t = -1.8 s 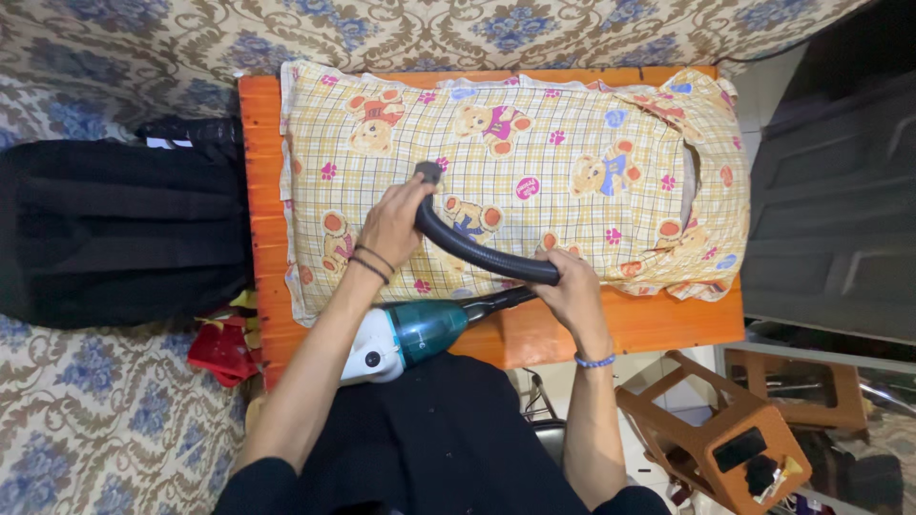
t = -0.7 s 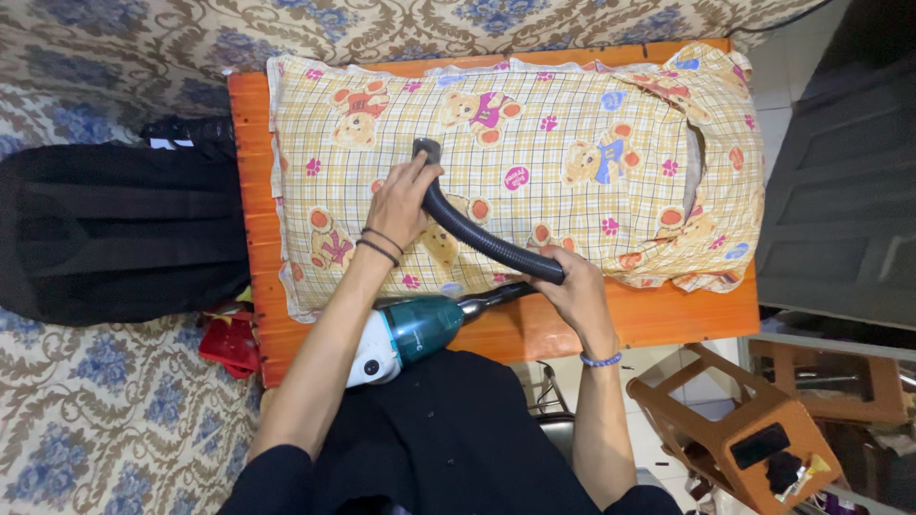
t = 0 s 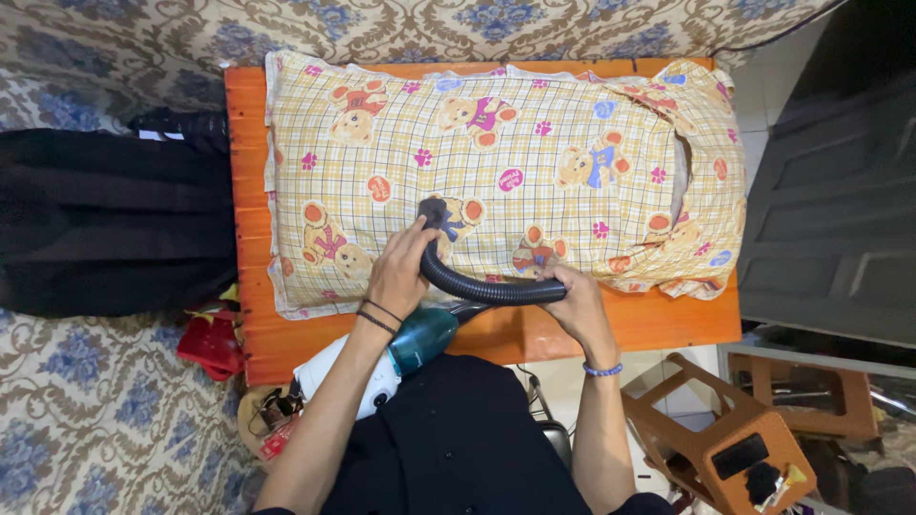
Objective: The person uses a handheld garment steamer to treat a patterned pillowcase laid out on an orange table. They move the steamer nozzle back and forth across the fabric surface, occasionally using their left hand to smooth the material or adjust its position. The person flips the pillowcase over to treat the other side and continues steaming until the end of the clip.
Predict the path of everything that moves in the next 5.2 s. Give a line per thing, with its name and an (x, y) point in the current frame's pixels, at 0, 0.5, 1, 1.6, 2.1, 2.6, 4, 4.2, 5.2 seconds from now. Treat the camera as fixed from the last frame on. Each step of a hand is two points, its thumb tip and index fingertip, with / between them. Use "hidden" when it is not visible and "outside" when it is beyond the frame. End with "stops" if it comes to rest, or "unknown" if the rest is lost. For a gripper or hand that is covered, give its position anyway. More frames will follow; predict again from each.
teal and white handheld vacuum with black hose: (417, 339) (412, 337) (412, 339) (414, 353) (424, 353) (407, 352) (398, 357) (395, 351) (397, 348)
left hand: (435, 255)/(435, 233) (400, 261)/(401, 229) (394, 280)/(395, 245) (385, 309)/(395, 274) (408, 317)/(420, 286) (354, 316)/(355, 280) (334, 325)/(332, 298) (308, 307)/(302, 281) (321, 291)/(316, 270)
right hand: (534, 295)/(544, 283) (515, 296)/(525, 283) (513, 303)/(520, 293) (519, 313)/(524, 302) (537, 313)/(542, 302) (479, 314)/(487, 301) (459, 317)/(472, 304) (437, 330)/(449, 314) (442, 330)/(454, 315)

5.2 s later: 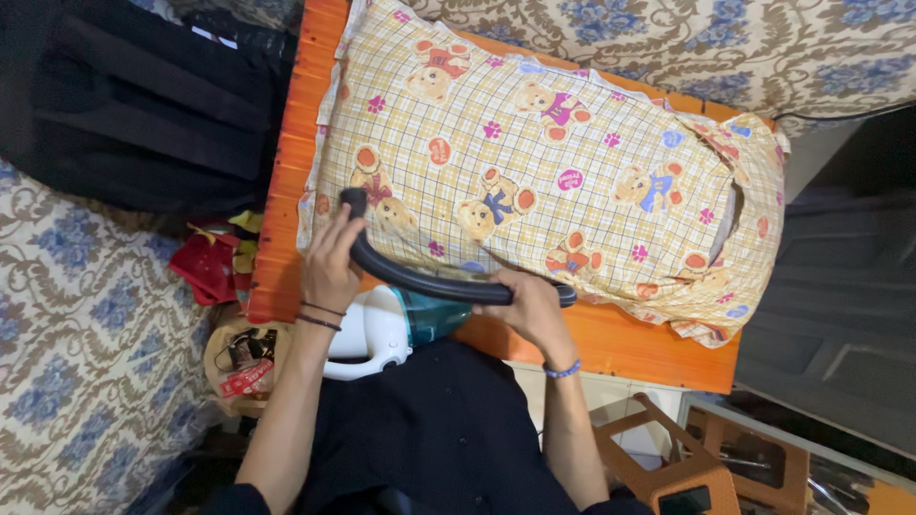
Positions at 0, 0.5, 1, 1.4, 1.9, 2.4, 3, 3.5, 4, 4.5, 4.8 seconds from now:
left hand: (361, 242)/(364, 220) (373, 251)/(388, 226) (390, 250)/(411, 223) (395, 246)/(407, 221) (348, 214)/(353, 184) (387, 216)/(404, 192) (417, 208)/(433, 183) (419, 217)/(433, 187) (434, 225)/(444, 196) (415, 239)/(429, 207) (447, 264)/(464, 240)
right hand: (474, 309)/(489, 298) (492, 309)/(504, 293) (512, 306)/(523, 294) (500, 299)/(513, 284) (470, 296)/(484, 280) (507, 291)/(522, 278) (516, 294)/(527, 281) (524, 297)/(532, 288) (534, 305)/(541, 294) (527, 304)/(532, 294) (554, 314)/(559, 301)

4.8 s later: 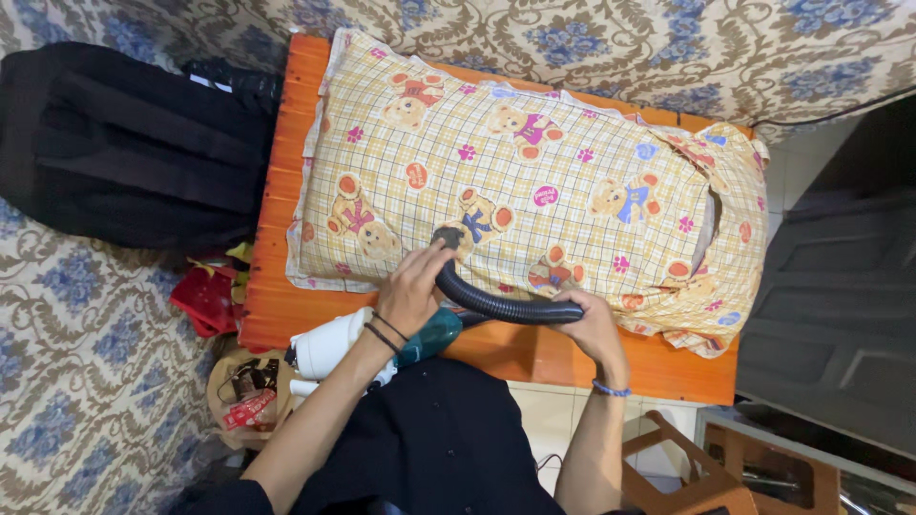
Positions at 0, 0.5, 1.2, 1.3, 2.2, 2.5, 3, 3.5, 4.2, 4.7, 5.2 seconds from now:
teal and white handheld vacuum with black hose: (426, 338) (423, 335) (418, 334) (424, 338) (414, 331) (413, 326) (412, 323) (414, 320) (415, 306) (418, 305) (422, 304)
left hand: (435, 276)/(450, 253) (416, 284)/(434, 257) (401, 284)/(416, 255) (425, 291)/(437, 266) (415, 193)/(428, 176) (436, 202)/(452, 179) (434, 177)/(452, 157) (430, 156)/(440, 136) (439, 137)/(454, 114) (459, 130)/(478, 106) (476, 163)/(494, 129)
right hand: (546, 321)/(550, 308) (538, 317)/(542, 303) (525, 318)/(532, 307) (537, 321)/(543, 306) (513, 309)/(524, 294) (513, 300)/(522, 286) (517, 289)/(526, 273) (499, 281)/(510, 275) (511, 256)/(516, 250) (517, 250)/(525, 244) (494, 188)/(515, 158)

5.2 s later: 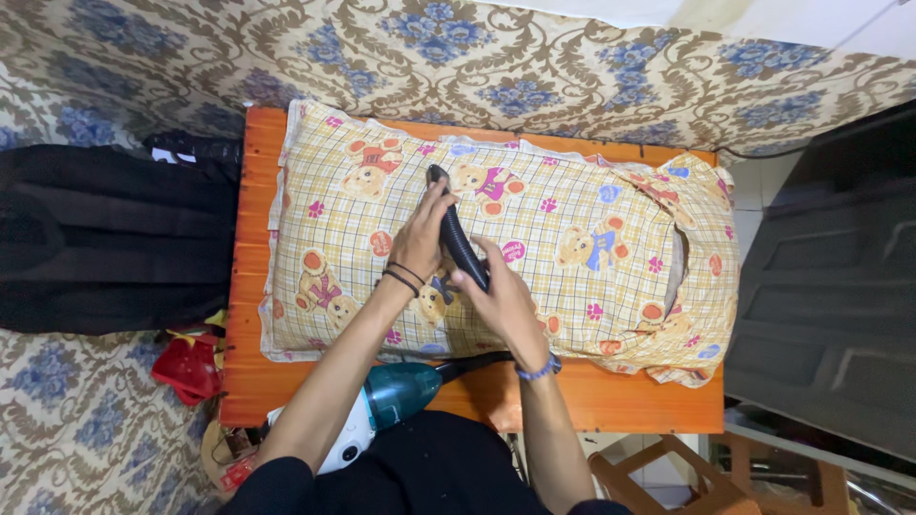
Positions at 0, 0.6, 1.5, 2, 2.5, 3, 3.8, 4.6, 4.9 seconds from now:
teal and white handheld vacuum with black hose: (392, 393) (416, 397) (417, 425) (377, 406) (389, 409) (385, 408) (387, 392) (414, 403) (418, 403)
left hand: (440, 232)/(453, 200) (491, 235)/(508, 239) (532, 304)/(523, 304) (530, 311)/(511, 285) (578, 347)/(559, 325) (577, 343)/(561, 327) (552, 388)/(564, 367) (530, 331)/(524, 320) (551, 309)/(555, 277)
right hand: (453, 273)/(473, 237) (499, 288)/(511, 274) (548, 215)/(525, 203) (540, 231)/(548, 215) (554, 225)/(559, 214) (613, 224)/(632, 182) (616, 288)/(629, 265) (636, 308)/(647, 287) (633, 305)/(649, 287)

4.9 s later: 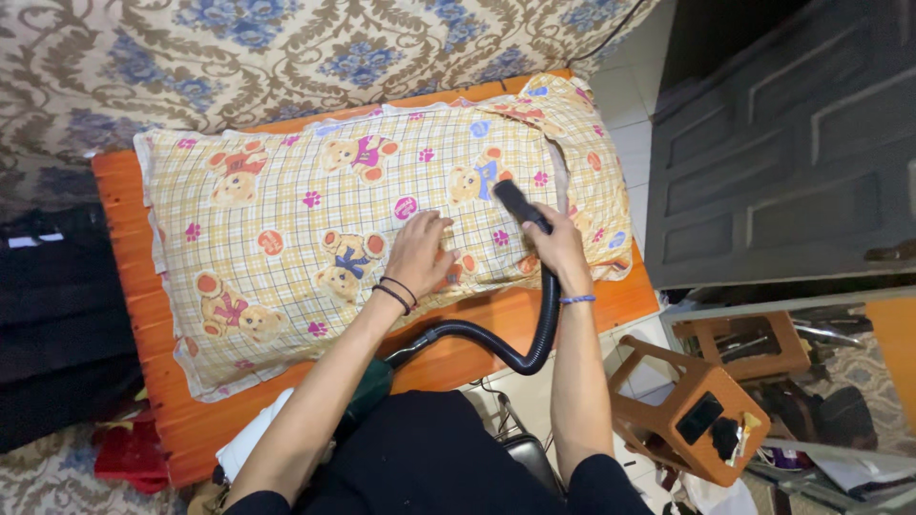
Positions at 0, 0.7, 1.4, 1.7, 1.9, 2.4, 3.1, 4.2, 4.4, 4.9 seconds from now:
teal and white handheld vacuum with black hose: (368, 389) (339, 388) (312, 392) (336, 402) (331, 407) (320, 427) (341, 420) (429, 337) (428, 331) (427, 345)
left hand: (454, 253)/(447, 222) (540, 315)/(533, 314) (418, 357)/(412, 336) (297, 415)/(273, 396) (300, 454)/(271, 431) (314, 496)/(298, 490) (321, 465)/(304, 432) (392, 355)/(397, 308) (389, 343)/(396, 300) (388, 355)/(396, 316)
right hand: (528, 224)/(536, 203) (524, 205)/(528, 194) (569, 198)/(567, 183) (530, 198)/(527, 177) (470, 220)/(462, 200) (331, 409)/(308, 378) (428, 343)/(408, 297) (551, 243)/(552, 218) (535, 227)/(538, 206) (504, 219)/(507, 198)

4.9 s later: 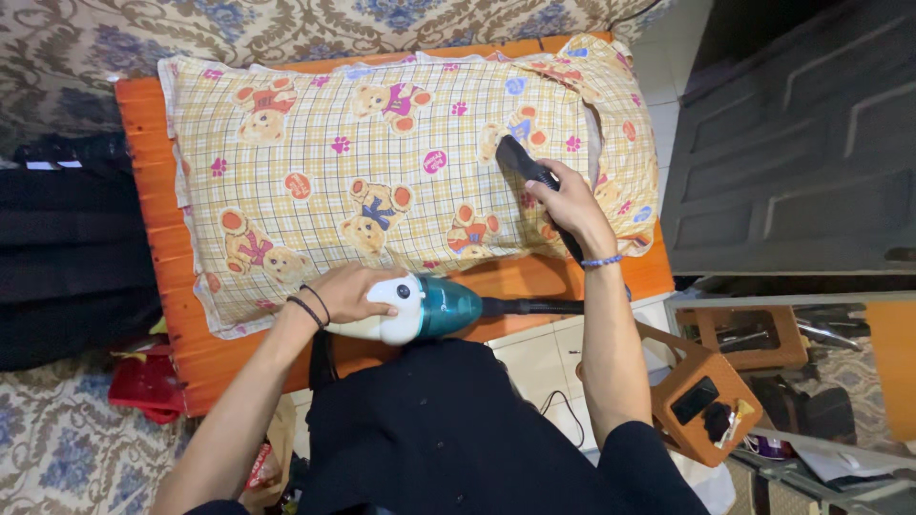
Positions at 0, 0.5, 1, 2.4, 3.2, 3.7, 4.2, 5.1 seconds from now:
teal and white handheld vacuum with black hose: (435, 308) (436, 315) (439, 322) (435, 334) (430, 341) (427, 338) (429, 331) (467, 322)
left hand: (395, 314)/(406, 275) (394, 324)/(407, 284) (396, 336)/(411, 294) (405, 309)/(391, 301) (401, 316)/(387, 309) (395, 314)/(376, 309) (397, 304)/(377, 302) (448, 299)/(422, 294)
right hand: (529, 185)/(534, 164) (520, 185)/(524, 167) (522, 182)/(530, 164) (491, 243)/(495, 231) (505, 273)/(513, 271) (473, 282)/(482, 277) (503, 264)/(502, 265) (588, 228)/(581, 237)

